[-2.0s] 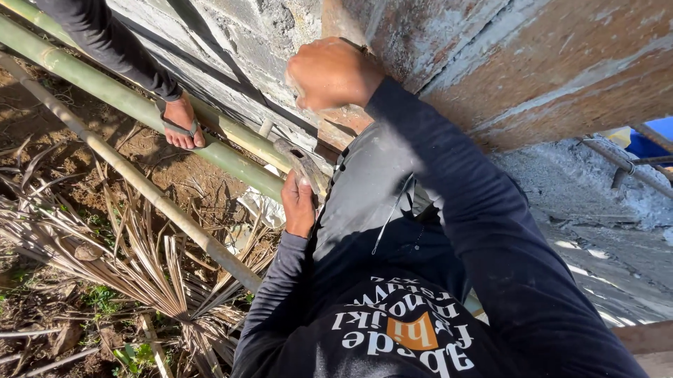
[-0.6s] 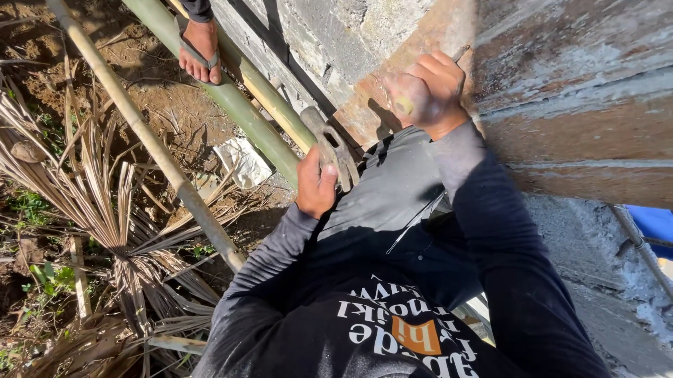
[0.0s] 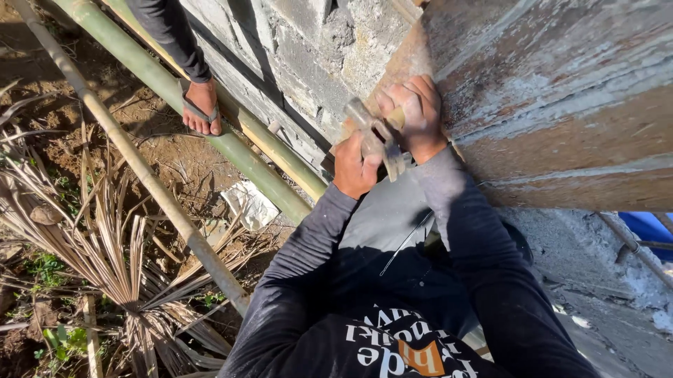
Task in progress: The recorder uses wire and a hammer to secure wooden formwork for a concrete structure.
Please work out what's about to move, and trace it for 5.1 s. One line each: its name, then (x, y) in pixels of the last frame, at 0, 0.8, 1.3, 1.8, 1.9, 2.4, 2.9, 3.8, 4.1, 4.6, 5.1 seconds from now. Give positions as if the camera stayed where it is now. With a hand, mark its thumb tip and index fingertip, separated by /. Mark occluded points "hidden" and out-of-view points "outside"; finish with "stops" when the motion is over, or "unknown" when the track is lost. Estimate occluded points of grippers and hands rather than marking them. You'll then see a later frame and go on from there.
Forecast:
claw hammer: (371, 142) (328, 173) (416, 213) (476, 204) (475, 217) (438, 216) (453, 222) (423, 229) (413, 231) stops
chisel with cream plastic cap: (400, 116) (523, 220) (578, 238) (494, 209) (492, 206) (485, 200) (477, 201) (431, 209) (421, 210) (427, 208) (434, 216)
long looped tie wire: hidden hidden hidden hidden hidden (392, 108) (389, 102) (425, 120) (414, 119) (404, 120) (404, 114)
left hand: (379, 159)/(369, 146) (340, 180)/(333, 165) (423, 228)/(413, 204) (451, 220)/(465, 193) (445, 209)/(457, 197) (389, 127)/(365, 152) (406, 105)/(398, 93) (408, 131)/(385, 144) (400, 134)/(374, 156) (378, 145)/(381, 139) (396, 235)/(384, 212)
right hand: (380, 93)/(391, 88) (523, 187)/(535, 191) (590, 207)/(645, 212) (516, 228)/(491, 160) (503, 216)/(485, 166) (488, 207)/(478, 172) (479, 218)/(467, 184) (430, 234)/(424, 217) (422, 230)/(416, 214) (431, 227)/(426, 207) (448, 231)/(447, 202)

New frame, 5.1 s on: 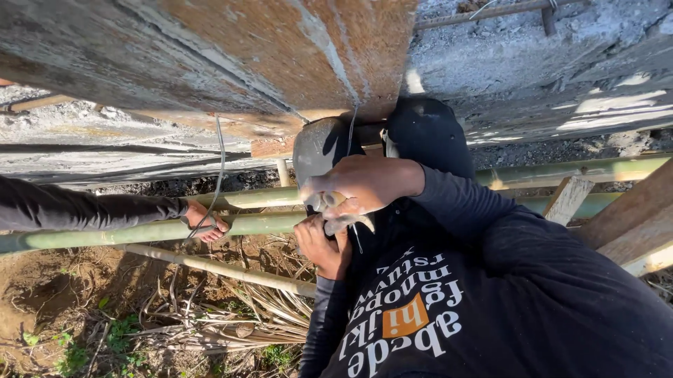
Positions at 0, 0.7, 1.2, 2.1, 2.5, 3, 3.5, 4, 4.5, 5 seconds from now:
claw hammer: (336, 218) (328, 213) (329, 206) (311, 193) (311, 183) (309, 177) (313, 176) (308, 169) (304, 180) (257, 193)
chisel with cream plastic cap: (330, 200) (435, 40) (438, 49) stops
long looped tie wire: (218, 189) (218, 189) (218, 189) (134, 194) (166, 205) (148, 194) (175, 189) (160, 190) stops
left hand: (344, 223)/(323, 214) (334, 218)/(314, 211) (330, 219)/(312, 211) (151, 199)/(195, 188) (184, 214)/(223, 207) (179, 208)/(214, 199) (199, 199)/(223, 179) (272, 211)/(260, 201) (252, 202)/(233, 180) (279, 209)/(278, 203)
right hand: (328, 219)/(306, 201) (401, 60)/(420, 21) (404, 118)/(415, 109) (303, 175)/(311, 178) (305, 166)/(290, 158) (296, 165)/(276, 144) (298, 163)/(274, 141) (293, 155)/(276, 141) (290, 172)/(281, 167) (268, 219)/(243, 177)

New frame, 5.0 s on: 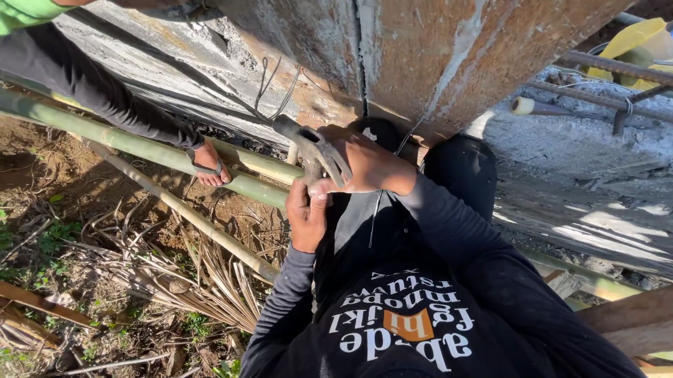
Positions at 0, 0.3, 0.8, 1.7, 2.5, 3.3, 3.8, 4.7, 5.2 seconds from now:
claw hammer: (312, 163) (225, 146) (251, 133) (277, 140) (268, 159) (311, 173) (319, 171) (292, 187) (296, 195)
long looped tie wire: (267, 103) (267, 103) (260, 87) (265, 107) (310, 113) (302, 125) (306, 143) (293, 125) (292, 149)
left hand: (322, 187)/(321, 182) (257, 164)/(244, 152) (268, 148)/(267, 146) (278, 148)/(286, 131) (288, 186)/(286, 163) (304, 189)/(301, 154) (301, 154)/(317, 102) (291, 173)/(305, 144) (288, 173)/(300, 138)
right hand: (316, 189)/(310, 142) (270, 220)/(262, 206) (292, 126)/(284, 116) (289, 122)/(278, 118) (316, 120)/(313, 116) (289, 142)/(287, 148) (301, 143)/(301, 152) (288, 172)/(280, 177) (282, 169)/(282, 182)

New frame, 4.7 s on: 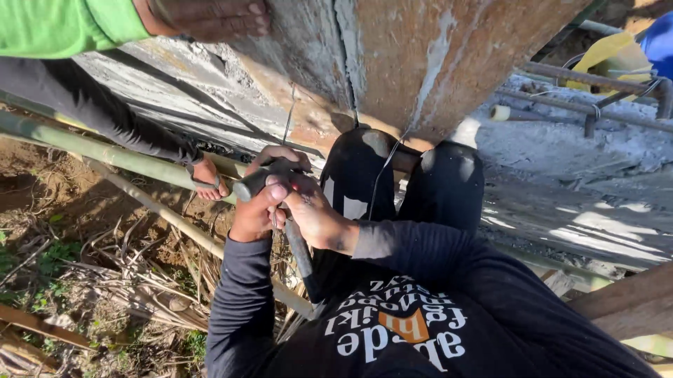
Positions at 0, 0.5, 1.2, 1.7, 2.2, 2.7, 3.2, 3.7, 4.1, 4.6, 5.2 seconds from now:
claw hammer: (284, 205) (287, 213) (272, 208) (266, 211) (234, 281) (323, 260) (325, 234) (335, 209) (321, 225) stops
long looped tie wire: (284, 147) (283, 169) (280, 153) (279, 173) (276, 179) stops
left hand: (282, 193)/(296, 165) (279, 193)/(291, 160) (259, 199)/(275, 165) (242, 167)/(268, 156) (184, 287)/(221, 266) (360, 288)/(349, 235) (293, 241)/(296, 230) (306, 293)/(309, 296) (305, 313)/(304, 322) (295, 277)/(295, 263) (323, 268)/(322, 254)
right hand: (279, 191)/(272, 195) (274, 189)/(274, 200) (267, 195)/(251, 201) (280, 199)/(271, 202) (305, 205)/(294, 192) (315, 270)/(303, 263) (309, 258)/(315, 262) (329, 207)/(330, 219) (321, 212)/(320, 226) stops

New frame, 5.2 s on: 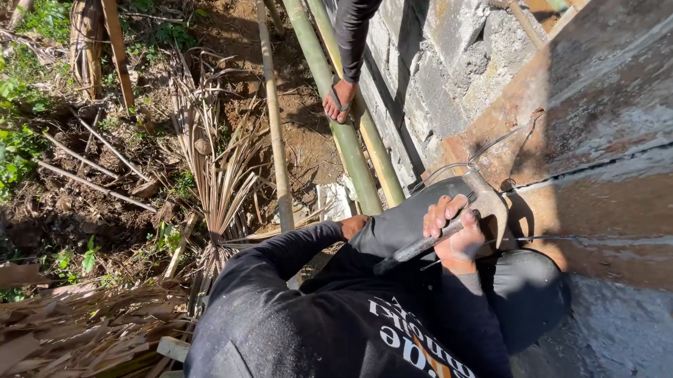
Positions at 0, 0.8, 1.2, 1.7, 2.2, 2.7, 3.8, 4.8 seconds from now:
claw hammer: (457, 220) (461, 211) (456, 218) (460, 213) (488, 218) (513, 205) (522, 233) (552, 171)
steel nail: hidden (334, 200) (445, 182) (464, 192) (484, 202) (607, 209) (591, 238) (651, 296)
left hand: (371, 240)/(381, 230) (339, 218)/(343, 220) (445, 187)/(441, 181) (461, 181)/(464, 180) (467, 202)/(476, 172) (538, 263)/(518, 251) (545, 255)/(547, 241) (565, 213)/(555, 215)
right hand: (470, 214)/(451, 216) (479, 202)/(458, 205) (456, 203)/(444, 190) (459, 198)/(452, 195) (480, 205)/(479, 196) (591, 243)/(575, 226) (604, 248)/(597, 224) outside/(654, 292)

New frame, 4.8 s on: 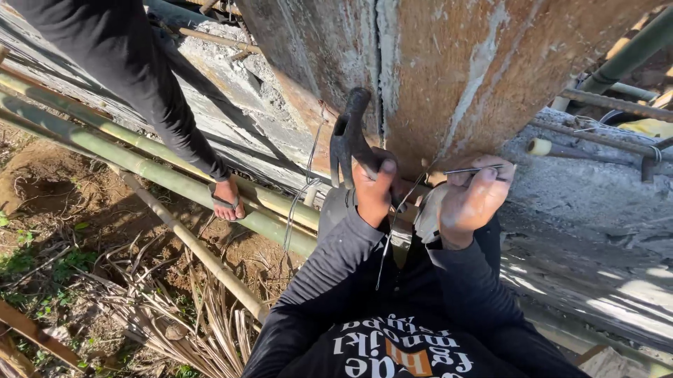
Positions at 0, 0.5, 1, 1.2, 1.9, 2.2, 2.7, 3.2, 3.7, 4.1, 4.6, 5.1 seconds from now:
claw hammer: (357, 145) (352, 148) (343, 154) (267, 231) (244, 111) (261, 100) (273, 102) (259, 85) (225, 91) (243, 95) (206, 103) (249, 91)
steel nail: (473, 169) (517, 138) (538, 141) (541, 139) (538, 130) (533, 132) (536, 135) (540, 123) (545, 138) (545, 131) stops
left hand: (390, 163)/(392, 165) (391, 160)/(390, 171) (387, 167)/(387, 175) (322, 218)/(327, 205) (277, 126)/(269, 114) (295, 108)/(282, 106) (298, 112)/(282, 104) (276, 93)/(273, 88) (212, 87)/(242, 100) (259, 98)/(259, 108) (229, 93)/(227, 105) (268, 94)/(262, 85)
right hand: (490, 169)/(475, 163) (530, 137)/(515, 144) (544, 133)/(523, 138) (545, 130)/(529, 124) (503, 135)/(538, 118) (533, 127)/(516, 126) (532, 132)/(530, 115) (500, 143)/(536, 114) (513, 150)/(546, 126) (537, 133)/(549, 117) (541, 131)/(556, 118) (545, 127)/(524, 129)

